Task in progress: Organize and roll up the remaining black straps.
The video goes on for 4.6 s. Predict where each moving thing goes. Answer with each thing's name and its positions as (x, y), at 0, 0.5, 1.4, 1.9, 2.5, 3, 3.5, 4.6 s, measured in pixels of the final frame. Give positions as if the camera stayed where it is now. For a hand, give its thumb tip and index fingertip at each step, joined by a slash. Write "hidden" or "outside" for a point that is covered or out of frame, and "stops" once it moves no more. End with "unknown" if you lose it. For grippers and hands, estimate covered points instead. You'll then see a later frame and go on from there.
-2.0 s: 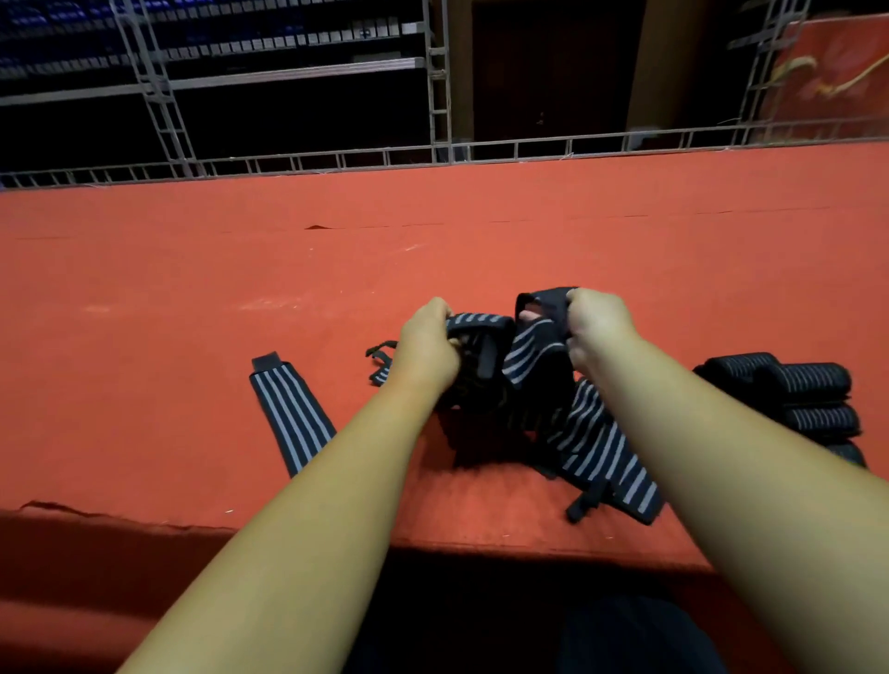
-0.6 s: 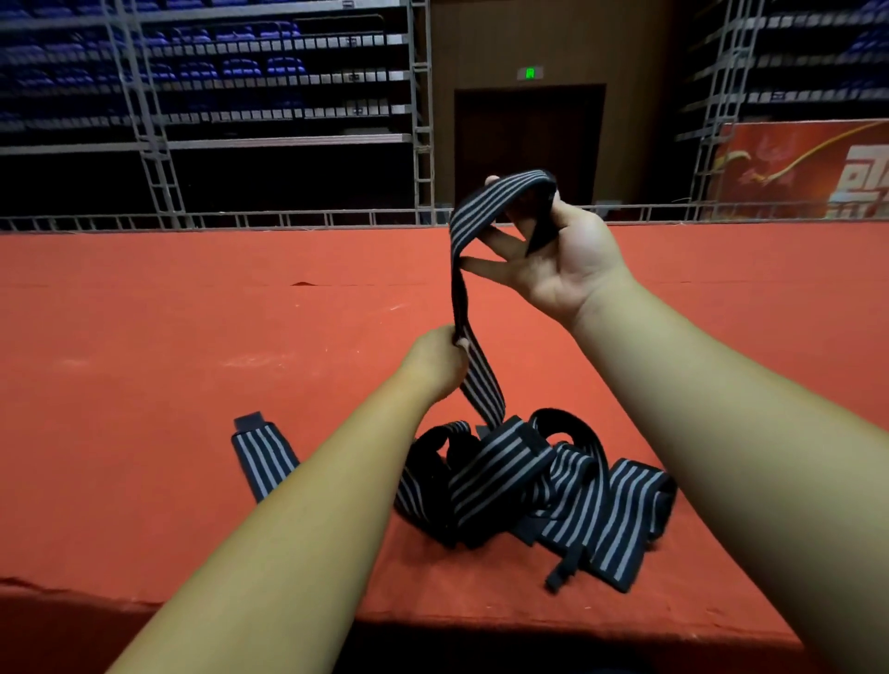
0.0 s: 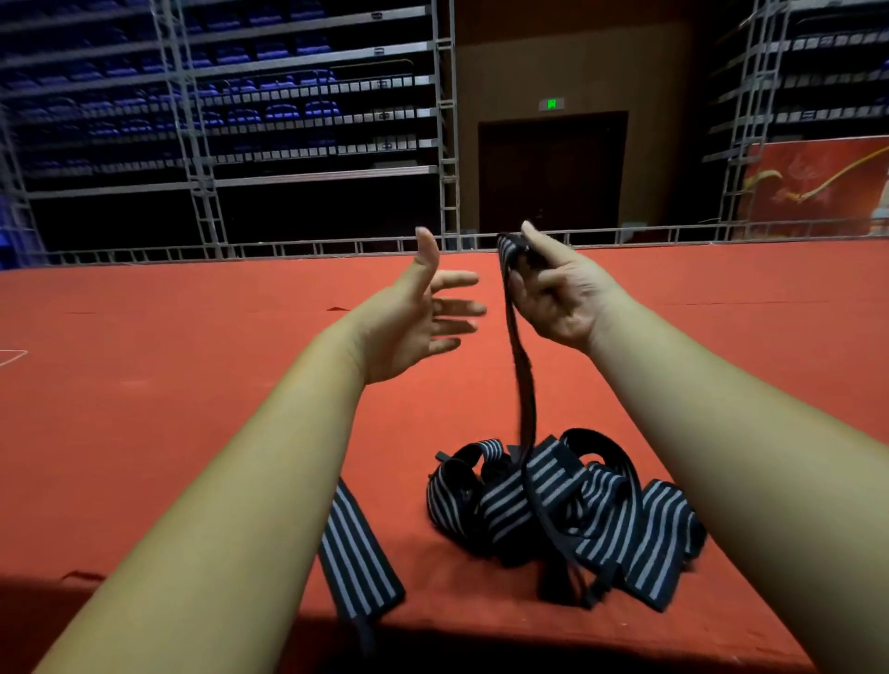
black strap with grey stripes: (526, 396) (475, 395) (429, 465) (419, 461) (343, 478) (317, 503) (260, 533) (272, 500)
left hand: (439, 233)/(483, 283) (465, 262)/(465, 261) (362, 343)/(344, 363) (323, 364)/(336, 368) (303, 382)/(300, 381) (286, 403)/(285, 398) (245, 426)/(247, 426) (343, 465)/(359, 468)
right hand: (518, 228)/(517, 246) (490, 230)/(451, 291) (391, 377)/(390, 398) (394, 422)/(400, 437) (390, 488)/(381, 495) (365, 510)/(352, 522) (299, 551)/(319, 549) (345, 538)/(359, 529)

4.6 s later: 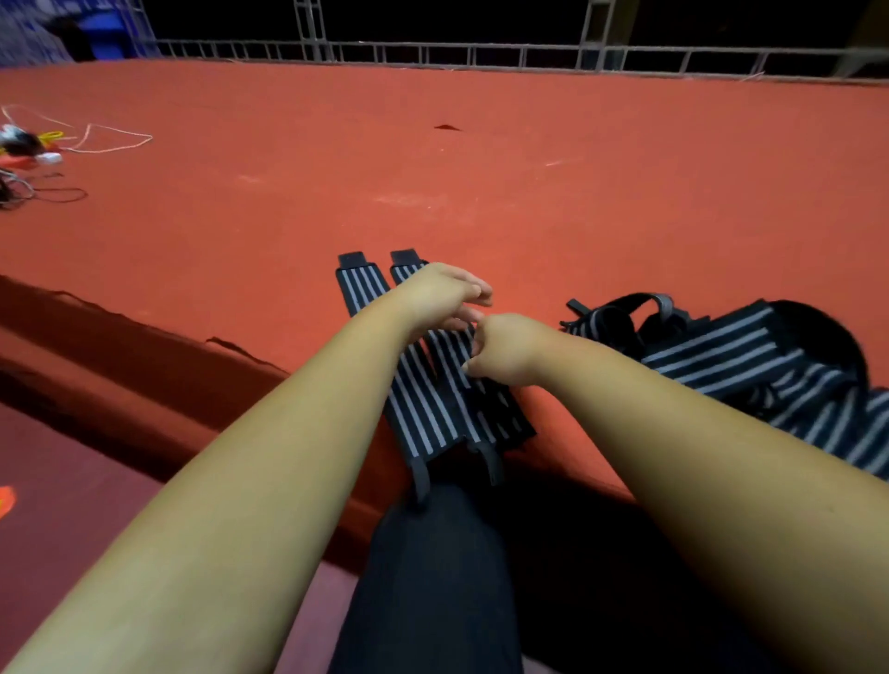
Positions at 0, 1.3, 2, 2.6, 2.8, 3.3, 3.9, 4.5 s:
black strap with grey stripes: (621, 324) (588, 239) (697, 198) (686, 235) (678, 228) (698, 173) (599, 293) (525, 321)
left hand: (471, 292)/(487, 299) (563, 228)/(565, 237) (637, 207)/(602, 280) (591, 269)/(595, 269) (631, 311)/(611, 322) (578, 263)/(580, 266) (527, 161)/(511, 166) (500, 178)/(503, 174)
right hand: (469, 368)/(485, 362) (640, 323)/(662, 336) (756, 166)/(750, 183) (761, 242)/(774, 233) (757, 209)/(743, 170) (776, 197)/(790, 196) (632, 274)/(603, 317) (560, 355)/(550, 370)

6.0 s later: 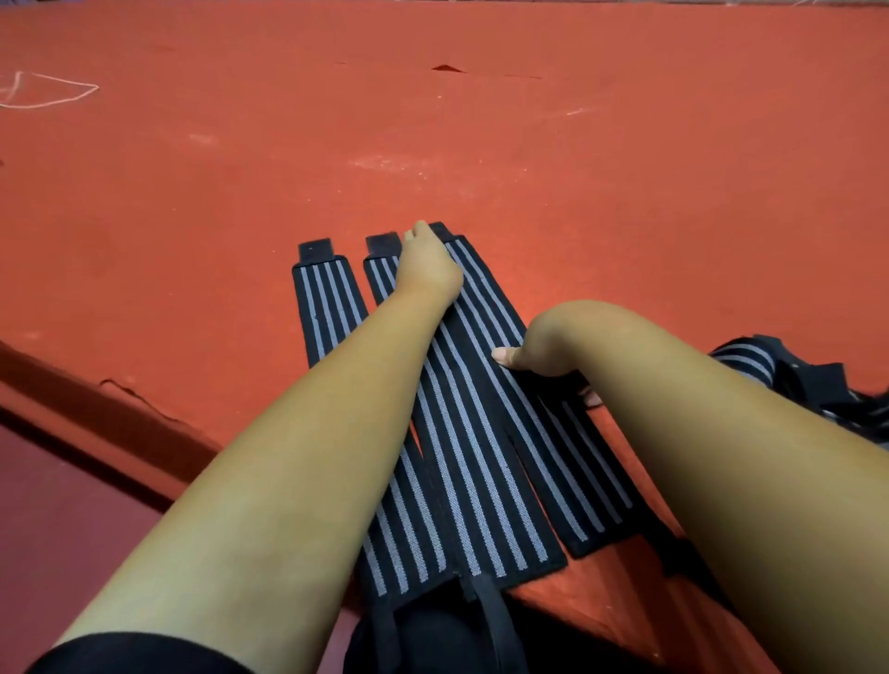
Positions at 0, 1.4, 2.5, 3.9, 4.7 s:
black strap with grey stripes: (521, 389) (602, 490) stops
black strap with grey stripes: hidden (820, 364) outside hidden hidden
black strap with grey stripes: outside outside outside outside (840, 519)
left hand: (435, 264)/(420, 232) (720, 393)/(709, 380) (835, 88)/outside outside outside
right hand: (506, 342)/(552, 347) (845, 483)/(789, 452) outside unknown

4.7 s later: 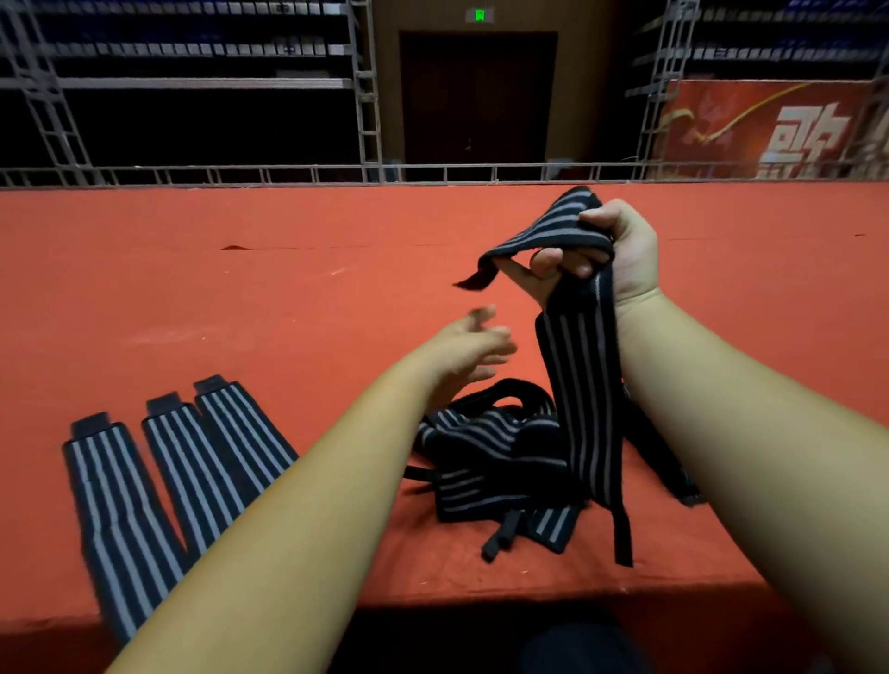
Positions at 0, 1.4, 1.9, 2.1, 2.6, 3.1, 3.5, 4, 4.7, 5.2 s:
black strap with grey stripes: (579, 320) (469, 374) (413, 379) (365, 351) (321, 431) (305, 435) (298, 435) (266, 470) (294, 480) (298, 475)
left hand: (507, 343)/(500, 312) (373, 345)/(378, 330) (289, 259)/(294, 277) (270, 258)/(250, 272) (251, 313)/(249, 315) (239, 335)/(235, 339) (220, 354)/(219, 347) (193, 365)/(194, 357) (210, 375)/(206, 380) (203, 387)/(198, 399)
right hand: (575, 226)/(601, 255) (426, 293)/(432, 310) (372, 328)/(369, 368) (371, 395)/(364, 404) (354, 450)/(331, 451) (349, 453)/(313, 437) (348, 453)/(308, 440) (307, 468)/(292, 480) (275, 449)/(308, 448) (277, 437)/(319, 446)

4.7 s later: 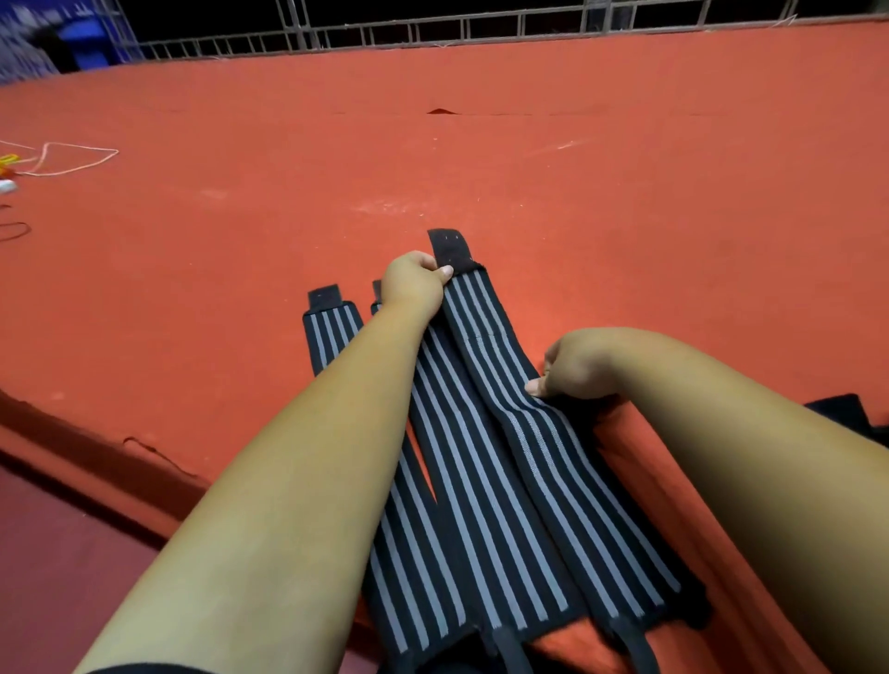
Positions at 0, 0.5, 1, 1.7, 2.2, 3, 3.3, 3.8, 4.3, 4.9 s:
black strap with grey stripes: hidden hidden hidden (650, 426) hidden hidden outside outside outside (886, 615)
black strap with grey stripes: (535, 424) (536, 417) (528, 407) (580, 358) outside outside outside (883, 601) (833, 566) (794, 543)
left hand: (445, 265)/(440, 271) (432, 278)/(425, 292) (434, 265)/(431, 275) (627, 113)/(610, 109) unknown
right hand: (523, 384)/(557, 388) (525, 367)/(575, 392) (522, 349)/(560, 381) (706, 152)/(686, 166) unknown

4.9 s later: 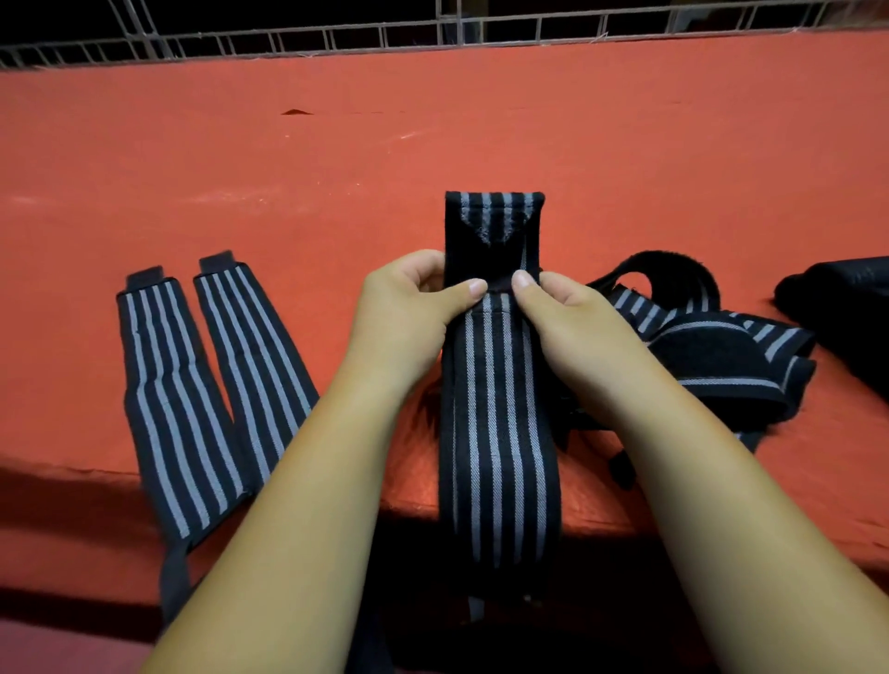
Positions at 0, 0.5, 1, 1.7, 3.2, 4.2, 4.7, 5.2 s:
black strap with grey stripes: (493, 375) (491, 384) (494, 381) (504, 372) (498, 348) (521, 330) (489, 302) (504, 297)
black strap with grey stripes: (499, 375) (496, 384) (501, 381) (508, 372) (503, 348) (522, 330) (491, 302) (504, 294)
left hand: (477, 293)/(476, 278) (479, 282)/(502, 262) (484, 296)/(530, 231) (501, 222)/(475, 227) (482, 296)/(482, 270) (517, 247)/(497, 252) (475, 289)/(457, 248) (476, 311)/(478, 270)
right hand: (515, 268)/(500, 305) (586, 233)/(476, 300) (572, 253)/(497, 268) (542, 312)/(546, 249) (520, 279)/(501, 289) (548, 295)/(547, 227) (519, 272)/(490, 291) (563, 236)/(490, 289)

